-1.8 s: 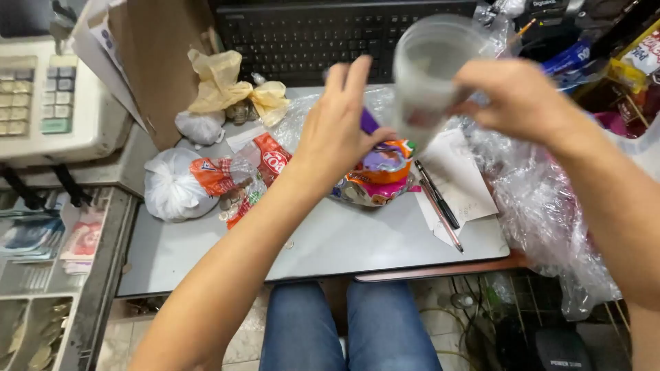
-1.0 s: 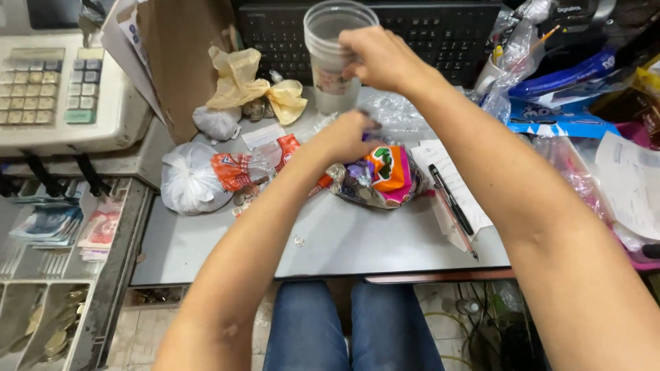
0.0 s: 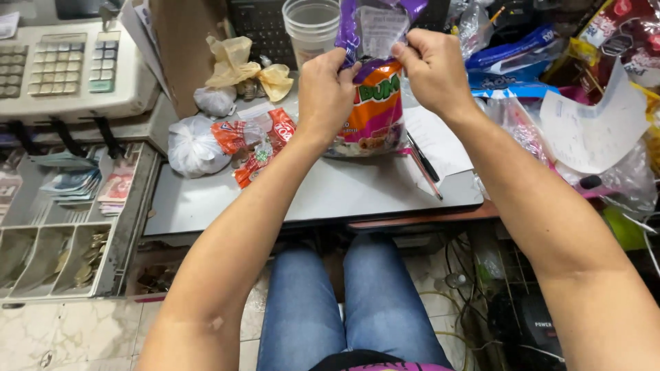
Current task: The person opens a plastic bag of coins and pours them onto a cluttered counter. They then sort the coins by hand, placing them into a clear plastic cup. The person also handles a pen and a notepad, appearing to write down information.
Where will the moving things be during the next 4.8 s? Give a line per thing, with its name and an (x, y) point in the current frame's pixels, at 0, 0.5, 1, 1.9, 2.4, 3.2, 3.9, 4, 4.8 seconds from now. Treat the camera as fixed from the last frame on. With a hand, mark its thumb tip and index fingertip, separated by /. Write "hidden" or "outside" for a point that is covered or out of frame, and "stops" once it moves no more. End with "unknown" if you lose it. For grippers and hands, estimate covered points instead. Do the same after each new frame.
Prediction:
purple and orange candy bag of coins: (371, 93) (365, 115) (368, 130) stops
red and clear plastic bag: (258, 142) (258, 142) (236, 137) (244, 128) stops
left hand: (354, 64)/(344, 81) (358, 97)/(341, 110) (283, 130)/(286, 131) (269, 157)/(281, 139) (309, 197)/(297, 171) (295, 236)/(308, 237) (297, 233)/(307, 233) (298, 233)/(306, 234) (273, 230)/(282, 235)
right hand: (392, 45)/(413, 67) (392, 78)/(401, 80) (319, 132)/(316, 133) (342, 116)/(342, 119) (309, 154)/(316, 150) (293, 183)/(296, 162) (282, 204)/(282, 182) (283, 211)/(281, 193) (249, 275)/(235, 261)

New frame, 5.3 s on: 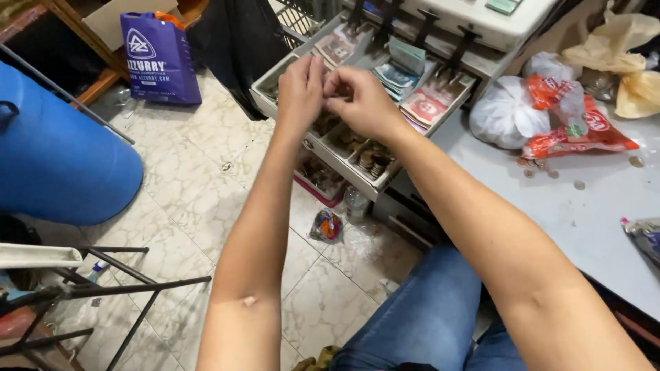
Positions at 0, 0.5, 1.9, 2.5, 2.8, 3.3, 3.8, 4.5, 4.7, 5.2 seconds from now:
purple and orange candy bag of coins: (648, 242) (648, 242) outside outside outside outside outside outside outside outside
left hand: (321, 59)/(321, 82) (489, 114)/(488, 117) outside outside outside outside outside outside outside outside
right hand: (329, 106)/(326, 99) (533, 183)/(533, 163) outside outside outside outside outside outside outside outside

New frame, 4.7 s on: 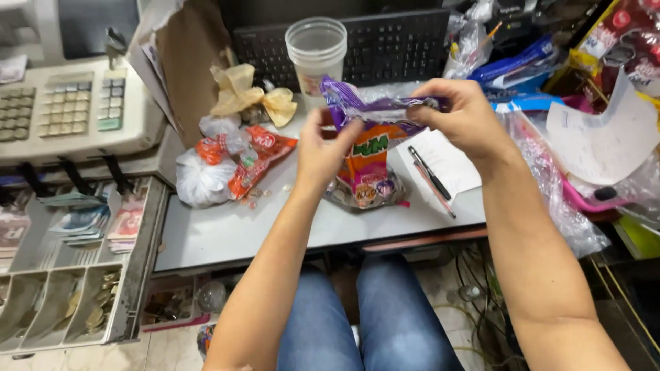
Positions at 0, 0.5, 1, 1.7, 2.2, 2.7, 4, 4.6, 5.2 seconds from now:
purple and orange candy bag of coins: (369, 146) (376, 122) (360, 136) (368, 140) (372, 142) (361, 164) (355, 200) (360, 195) (345, 194)
left hand: (363, 123)/(341, 111) (401, 138)/(394, 132) (384, 156)/(381, 164) (373, 176)/(363, 186) (352, 155)/(347, 162) (326, 150)/(312, 155) (387, 184)/(375, 165) (368, 171)/(360, 169) (368, 169)/(348, 160)
right hand: (399, 116)/(403, 104) (403, 92)/(409, 87) (374, 133)/(373, 139) (395, 100)/(398, 110) (386, 85)/(381, 92) (395, 140)/(395, 118) (380, 199)/(356, 183) (364, 161)/(360, 166) (370, 174)/(372, 159)

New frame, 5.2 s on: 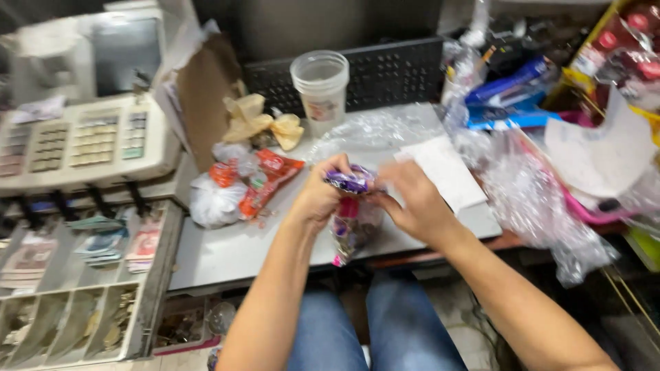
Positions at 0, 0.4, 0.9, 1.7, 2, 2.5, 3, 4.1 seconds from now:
purple and orange candy bag of coins: (351, 211) (354, 210) (360, 211) (371, 209) (369, 213) (375, 213) (373, 215) (361, 217)
left hand: (372, 187)/(353, 179) (358, 190)/(349, 183) (344, 172)/(350, 182) (359, 220)/(362, 215) (368, 202)/(355, 199) (366, 195)/(363, 192) (369, 198)/(352, 213) (358, 181)/(353, 183)
right hand: (374, 192)/(374, 177) (370, 191)/(372, 163) (372, 183)/(360, 161) (358, 164)/(361, 173) (356, 166)/(360, 170) (379, 180)/(374, 178) (360, 169)/(370, 178) (371, 162)/(391, 166)

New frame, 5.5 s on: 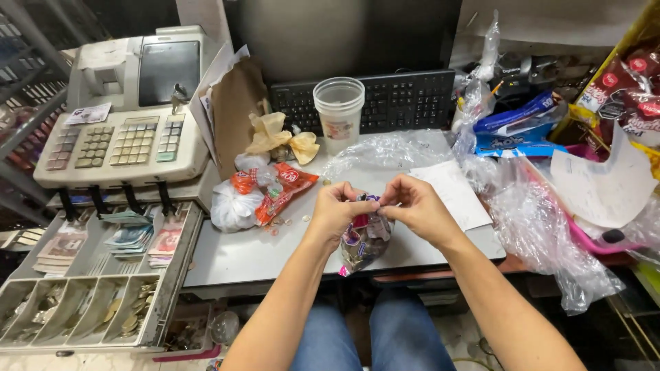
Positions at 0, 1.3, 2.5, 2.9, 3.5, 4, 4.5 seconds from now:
purple and orange candy bag of coins: (364, 233) (374, 227) (378, 230) (365, 236) (376, 212) (379, 220) (376, 219)
left hand: (381, 204)/(358, 203) (360, 198)/(358, 200) (374, 208)/(370, 213) (368, 208)/(386, 204) (360, 190)/(362, 187) (378, 202)/(366, 192) (378, 204)/(371, 203)
right hand: (380, 211)/(382, 198) (359, 182)/(361, 189) (370, 170)/(373, 174) (359, 224)/(388, 221) (378, 191)/(375, 184) (392, 192)/(393, 194) (377, 200)/(385, 212)

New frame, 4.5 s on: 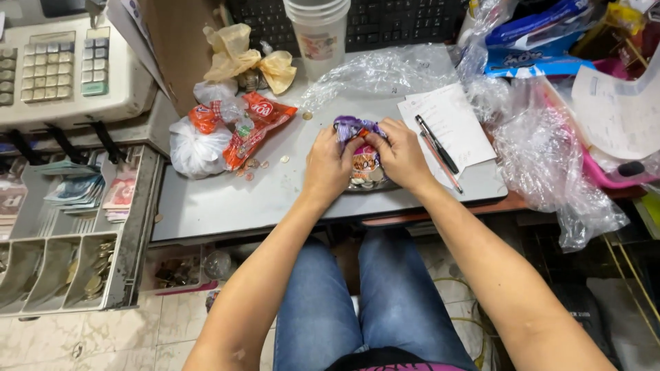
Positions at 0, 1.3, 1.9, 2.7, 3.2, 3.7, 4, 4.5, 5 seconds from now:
purple and orange candy bag of coins: (363, 157) (163, 369) (214, 324) (231, 309) (228, 300) (228, 300) (228, 300) hidden hidden
red and clear plastic bag: (245, 125) (245, 125) (245, 125) (245, 125) (245, 125) (245, 125) (245, 125) (231, 111) (227, 113)
left hand: (365, 138)/(357, 136) (184, 356)/(178, 358) (232, 319)/(225, 318) (252, 311)/(249, 307) (242, 312)/(250, 311) (274, 222)/(268, 222) (291, 174)/(243, 151) (278, 176)/(220, 132) (279, 178)/(229, 133)
right hand: (364, 133)/(373, 147) (189, 350)/(197, 352) (231, 322)/(225, 319) (242, 316)/(239, 315) (228, 314)/(221, 314) (333, 223)/(319, 212) (304, 144)/(298, 119) (249, 150)/(248, 141) (241, 160)/(228, 147)

